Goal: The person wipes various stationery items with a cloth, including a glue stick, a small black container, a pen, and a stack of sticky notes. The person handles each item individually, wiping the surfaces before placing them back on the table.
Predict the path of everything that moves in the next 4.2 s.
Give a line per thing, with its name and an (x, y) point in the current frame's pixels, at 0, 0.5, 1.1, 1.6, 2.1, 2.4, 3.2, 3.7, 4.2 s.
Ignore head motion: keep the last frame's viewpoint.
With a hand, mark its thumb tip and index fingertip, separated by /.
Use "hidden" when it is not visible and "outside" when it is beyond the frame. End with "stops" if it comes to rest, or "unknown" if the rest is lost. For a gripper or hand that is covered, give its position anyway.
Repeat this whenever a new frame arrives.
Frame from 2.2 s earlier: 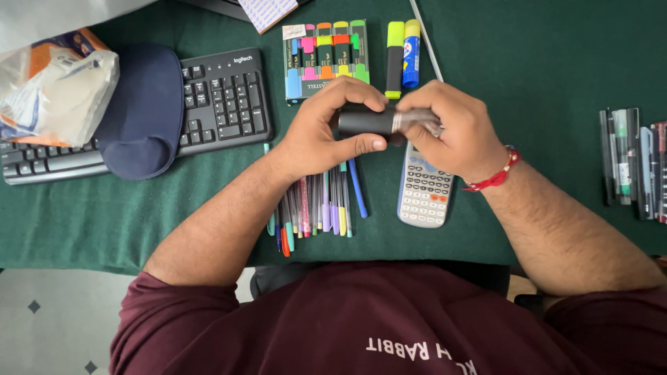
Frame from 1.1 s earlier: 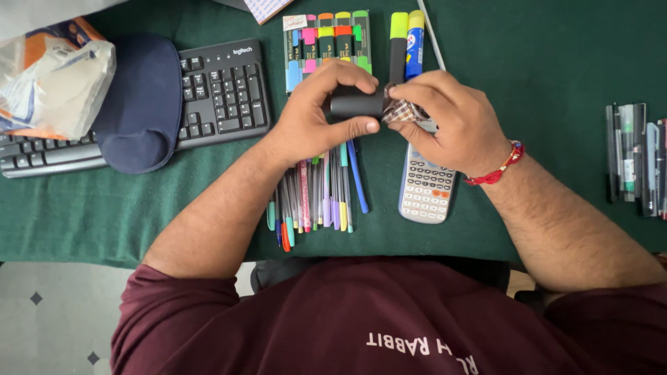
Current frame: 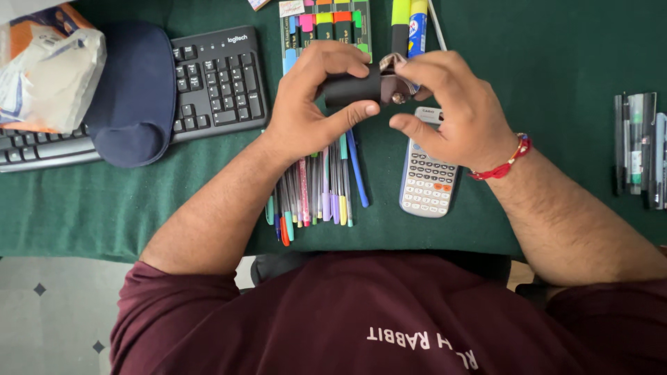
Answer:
small black cylindrical container: (352, 89) (357, 98) (354, 99) (369, 109) (375, 115) (352, 85) (364, 106) (359, 98) (356, 91)
checkered cloth: (397, 83) (406, 91) (403, 90) (411, 99) (406, 118) (399, 93) (406, 110) (405, 99) (403, 100)
left hand: (378, 116)/(361, 75) (377, 128)/(366, 89) (374, 122)/(363, 81) (383, 136)/(379, 98) (381, 142)/(384, 107) (376, 111)/(363, 67) (381, 132)/(378, 88) (377, 119)/(374, 78) (375, 111)/(366, 66)
right hand: (399, 105)/(403, 80) (396, 121)/(401, 75) (389, 120)/(401, 63) (403, 97)/(396, 93) (401, 102)/(398, 117) (395, 115)/(403, 74) (404, 108)/(405, 107) (399, 102)/(404, 87) (393, 110)/(405, 85)

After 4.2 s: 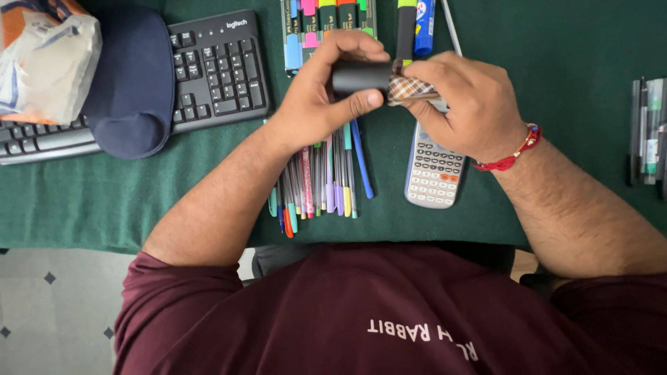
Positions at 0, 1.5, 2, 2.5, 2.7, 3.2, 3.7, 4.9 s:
small black cylindrical container: (361, 79) (381, 93) (375, 96) (374, 98) (372, 99) (371, 104) (367, 111) (379, 114)
checkered cloth: (412, 89) outside stops
blue glue stick with yellow cap: (423, 21) (423, 21) (428, 22) outside (438, 42) (393, 105) (379, 114) (379, 114)
yellow and black highlighter: (405, 26) (405, 26) (405, 26) (405, 26) (405, 26) (405, 26) (405, 26) (489, 58)
left hand: (380, 101)/(371, 53) (386, 122)/(392, 46) (381, 124)/(390, 57) (382, 126)/(391, 59) (381, 127)/(386, 47) (386, 129)/(389, 45) (387, 130)/(390, 91) (380, 140)/(391, 109)
right hand: (398, 100)/(412, 73) (532, 7)/outside (431, 59)/(446, 40) (482, 19)/outside (433, 79)/(470, 0) (391, 120)/(399, 72) (424, 70)/(420, 45) (470, 87)/(437, 75)

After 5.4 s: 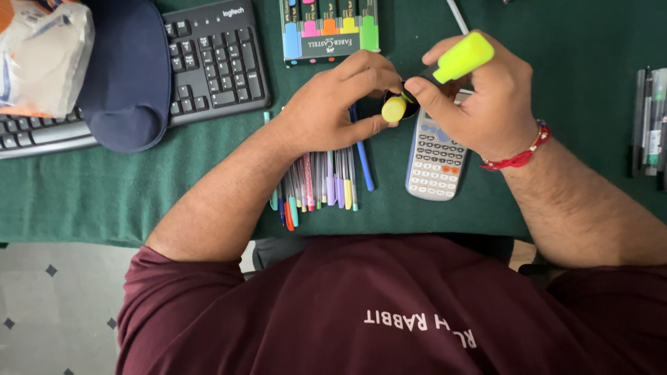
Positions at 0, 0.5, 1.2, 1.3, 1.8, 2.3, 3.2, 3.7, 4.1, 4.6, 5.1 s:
small black cylindrical container: (400, 104) (403, 100) (395, 98) (397, 99) (394, 79) outside outside stops
checkered cloth: outside outside outside outside outside outside outside outside (442, 10) (446, 41) (446, 53)
blue glue stick with yellow cap: (394, 108) (399, 94) (399, 94) (399, 94) (380, 83) outside outside stops
yellow and black highlighter: (443, 71) (431, 73) (415, 74) (415, 74) (378, 58) outside outside stops
thin silver pen: (457, 17) (457, 17) (457, 17) outside outside (437, 37) (424, 61) outside outside (480, 9) (481, 27)
left hand: (389, 126)/(397, 87) (399, 114)/(396, 62) (398, 125)/(401, 54) (396, 128)/(405, 59) (392, 106)/(382, 55) outside (379, 59)/(380, 42) (372, 39)/(367, 41) (386, 48)/(379, 42) (395, 65)/(386, 55) (394, 72)/(382, 68)
right hand: (417, 82)/(436, 64) (417, 82)/(435, 43) (478, 18)/(480, 20) (473, 18)/(478, 10) (471, 39)/(474, 17) (458, 82)/(458, 42) (462, 63)/(460, 40) outside (478, 26)/outside (438, 50)/outside (428, 65)/(431, 17)

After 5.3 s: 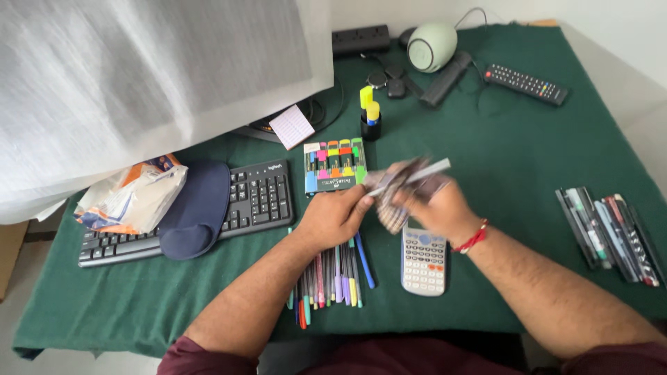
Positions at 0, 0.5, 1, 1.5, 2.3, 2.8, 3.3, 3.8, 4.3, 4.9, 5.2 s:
checkered cloth: (403, 191) (383, 211) (388, 206) (396, 204) (405, 199) (365, 196) (380, 200) (381, 203) (378, 204) (371, 213) (375, 211)
thin silver pen: (410, 178) (421, 200) (398, 183) (364, 187) (351, 179) (348, 177) (342, 175) (345, 179) (353, 181) (346, 176) (355, 177)
left hand: (369, 202)/(360, 204) (370, 214)/(368, 211) (389, 212)/(379, 187) (373, 196)/(374, 194) (345, 174)/(352, 172) (358, 185)/(361, 179) (346, 179)/(351, 174) (350, 182)/(352, 179) (354, 188)/(354, 182) (354, 184)/(344, 179) (364, 192)/(361, 182)
right hand: (397, 196)/(395, 174) (389, 213)/(383, 198) (385, 212)/(384, 195) (391, 215)/(393, 201) (390, 204)/(389, 188) (387, 209)/(375, 192) (390, 207)/(389, 201) (389, 209)/(392, 199) (386, 210)/(389, 197) (377, 217)/(377, 195) (380, 208)/(380, 189)

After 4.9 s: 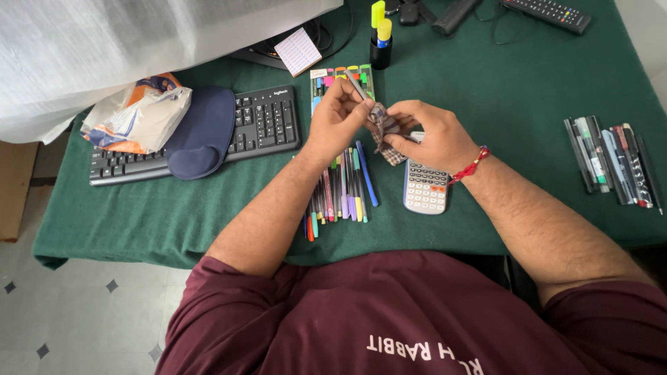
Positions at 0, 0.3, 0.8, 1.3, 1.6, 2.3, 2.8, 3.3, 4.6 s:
checkered cloth: (387, 131) (390, 130) (382, 116) (399, 95) (390, 98) (391, 103) (384, 117) (401, 102) (415, 93)
thin silver pen: (362, 94) (372, 95) (396, 100) (390, 113) (390, 100) (395, 102) (394, 98) (396, 93) (399, 98)
left hand: (369, 103)/(360, 98) (380, 112)/(378, 101) (382, 116)/(391, 120) (383, 128)/(389, 117) (385, 122)/(382, 114) (375, 129)/(385, 103) (380, 126)/(376, 109) (384, 126)/(376, 113) (376, 127)/(377, 115)
right hand: (392, 137)/(395, 111) (396, 128)/(399, 104) (397, 125)/(393, 116) (405, 113)/(399, 99) (397, 117)/(393, 102) (399, 120)/(392, 104) (394, 127)/(388, 110) (406, 108)/(402, 92) (415, 102)/(411, 83)

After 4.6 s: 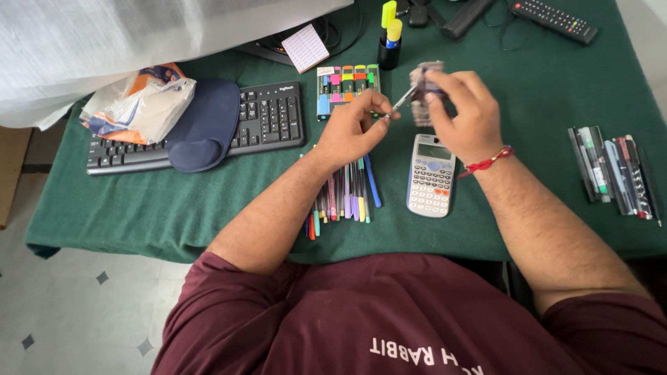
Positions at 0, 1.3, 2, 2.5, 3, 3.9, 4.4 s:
checkered cloth: (425, 91) (426, 87) (402, 92) (421, 88) (428, 89) (422, 90) (405, 95)
thin silver pen: (409, 96) (416, 86) (413, 83) (412, 96) stops
left hand: (383, 124)/(385, 112) (387, 113)/(394, 95) (381, 107)/(391, 105) (383, 108)/(385, 131) (383, 120)/(388, 133) stops
right hand: (425, 101)/(422, 80) (424, 98)/(427, 75) (411, 113)/(408, 92) (423, 102)/(422, 83) (427, 102)/(427, 82) (425, 104)/(422, 85) (414, 114)/(411, 97)

